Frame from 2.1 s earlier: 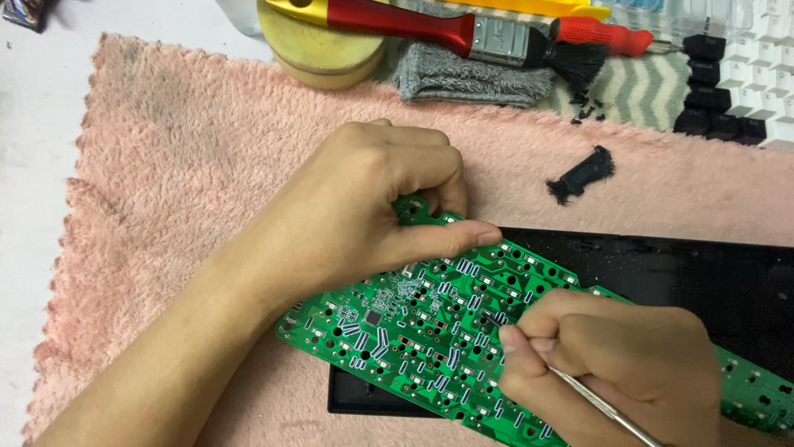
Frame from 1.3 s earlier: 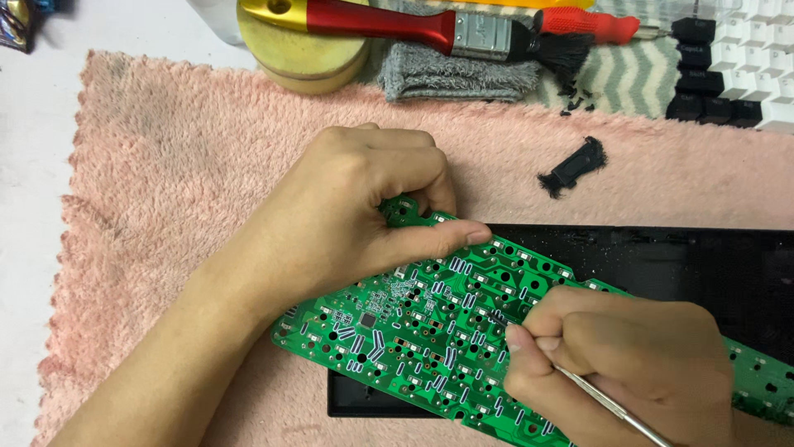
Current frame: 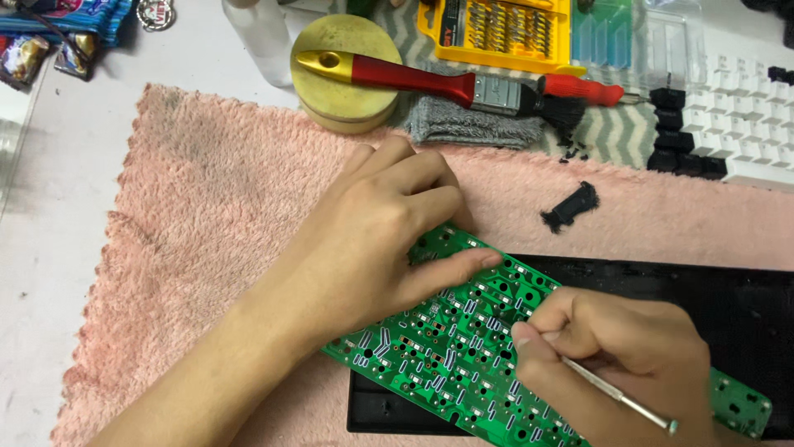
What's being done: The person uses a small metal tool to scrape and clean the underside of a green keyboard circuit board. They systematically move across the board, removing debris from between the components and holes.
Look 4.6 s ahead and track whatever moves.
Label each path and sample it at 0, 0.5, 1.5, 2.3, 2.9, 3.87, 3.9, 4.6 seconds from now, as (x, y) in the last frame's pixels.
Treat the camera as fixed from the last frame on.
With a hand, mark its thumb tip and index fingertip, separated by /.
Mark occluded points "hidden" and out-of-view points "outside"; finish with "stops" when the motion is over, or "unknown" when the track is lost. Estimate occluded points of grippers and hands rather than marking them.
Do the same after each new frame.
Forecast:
thin silver metal screwdriver: (595, 380) (555, 387) (554, 393) (557, 395) stops
left hand: (498, 262)/(444, 237) (500, 259)/(451, 235) (500, 260)/(463, 236) (498, 260)/(459, 236) stops
right hand: (514, 329)/(579, 378) (497, 337)/(548, 380) (494, 338)/(558, 382) (502, 340)/(564, 385) (505, 337)/(566, 380) (505, 340)/(565, 381) (503, 341)/(569, 381) (510, 344)/(554, 384)

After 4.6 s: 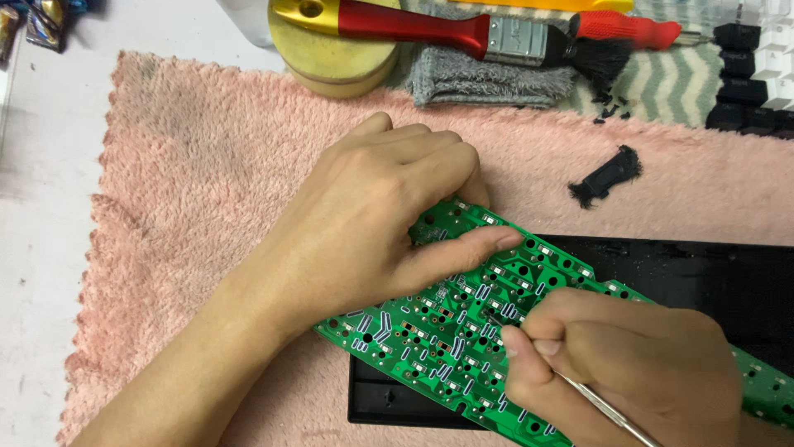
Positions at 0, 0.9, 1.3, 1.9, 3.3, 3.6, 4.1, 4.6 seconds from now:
green keyboard circuit board: (490, 354) (495, 356) (495, 359) (496, 357) (511, 356) (511, 360) (501, 358) (489, 357)
thin silver metal screwdriver: (584, 391) (585, 397) (590, 393) (593, 395) (630, 369) (630, 337) (622, 375) (584, 383)
right hand: (528, 331)/(577, 377) (523, 326)/(585, 370) (529, 329)/(588, 372) (514, 330)/(589, 369) (542, 318)/(640, 377) (542, 307)/(582, 305) (523, 332)/(619, 382) (511, 331)/(591, 383)

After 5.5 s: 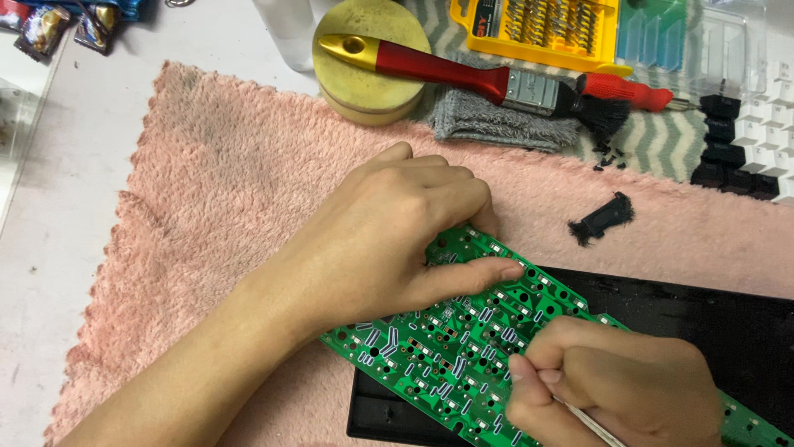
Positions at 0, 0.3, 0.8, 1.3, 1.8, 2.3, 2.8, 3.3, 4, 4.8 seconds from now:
right hand: (518, 363)/(566, 405) (517, 359)/(572, 410) (514, 350)/(569, 401) (513, 353)/(591, 405) (515, 357)/(604, 404) (518, 357)/(579, 400) (516, 355)/(587, 402) (515, 352)/(607, 415) (520, 357)/(575, 405) (514, 360)/(561, 400)

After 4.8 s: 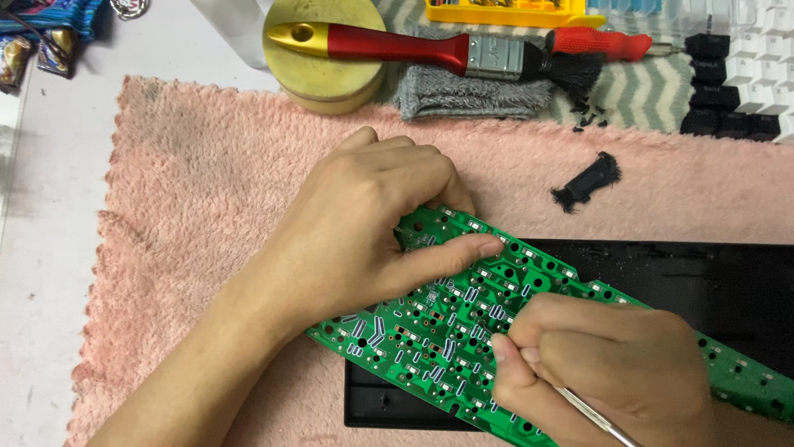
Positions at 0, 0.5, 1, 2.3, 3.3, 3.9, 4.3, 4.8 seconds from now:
right hand: (508, 338)/(558, 374) (516, 337)/(568, 380) (516, 336)/(563, 374) (520, 331)/(563, 376) (511, 336)/(570, 375) (510, 330)/(576, 377) (514, 331)/(571, 378) (512, 333)/(558, 373)

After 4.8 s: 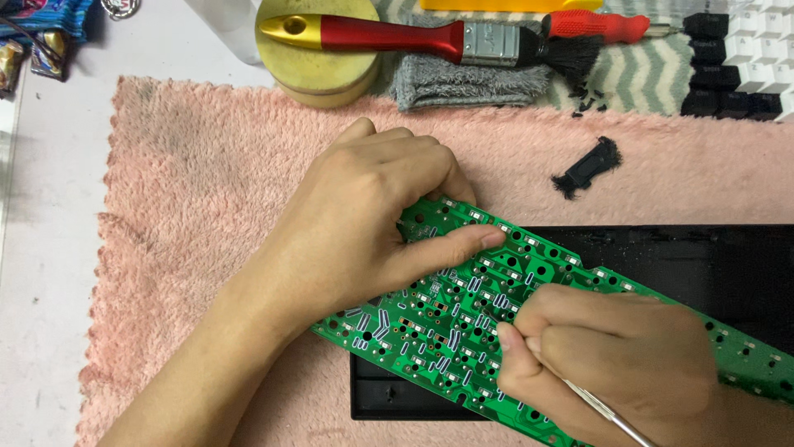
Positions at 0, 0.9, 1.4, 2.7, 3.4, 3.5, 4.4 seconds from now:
green keyboard circuit board: (489, 343) (488, 347) (557, 347) (516, 418) (508, 419) (522, 408) (569, 379)
thin silver metal screwdriver: (578, 390) (583, 385) outside outside outside (640, 375) outside
small frayed black cloth scrap: (587, 166) (587, 166) (587, 166) (527, 368) (488, 368) (558, 285) (622, 195)
left hand: (498, 241)/(457, 220) (496, 244)/(453, 217) (500, 239)/(456, 215) (469, 270)/(444, 260) (467, 269)/(439, 262) (467, 269)/(445, 265) (476, 228)/(454, 219)
right hand: (515, 323)/(563, 361) (524, 325)/(565, 362) (760, 121)/(656, 144) (526, 401)/outside (490, 432)/(491, 397) (549, 313)/(610, 360) (677, 151)/(669, 125)

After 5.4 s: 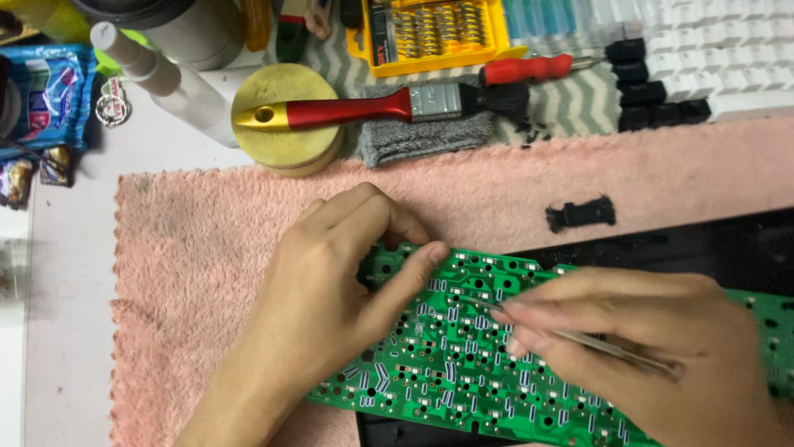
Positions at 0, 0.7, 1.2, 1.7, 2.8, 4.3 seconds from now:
green keyboard circuit board: (502, 363) (485, 361) (477, 361) stops
thin silver metal screwdriver: (577, 338) (589, 382) (566, 369) (573, 366) (582, 385) (576, 391)
right hand: (523, 339)/(504, 320) (510, 355)/(580, 385) (505, 331)/(584, 367) (500, 340)/(587, 363) (502, 345)/(571, 383) (514, 350)/(566, 382)

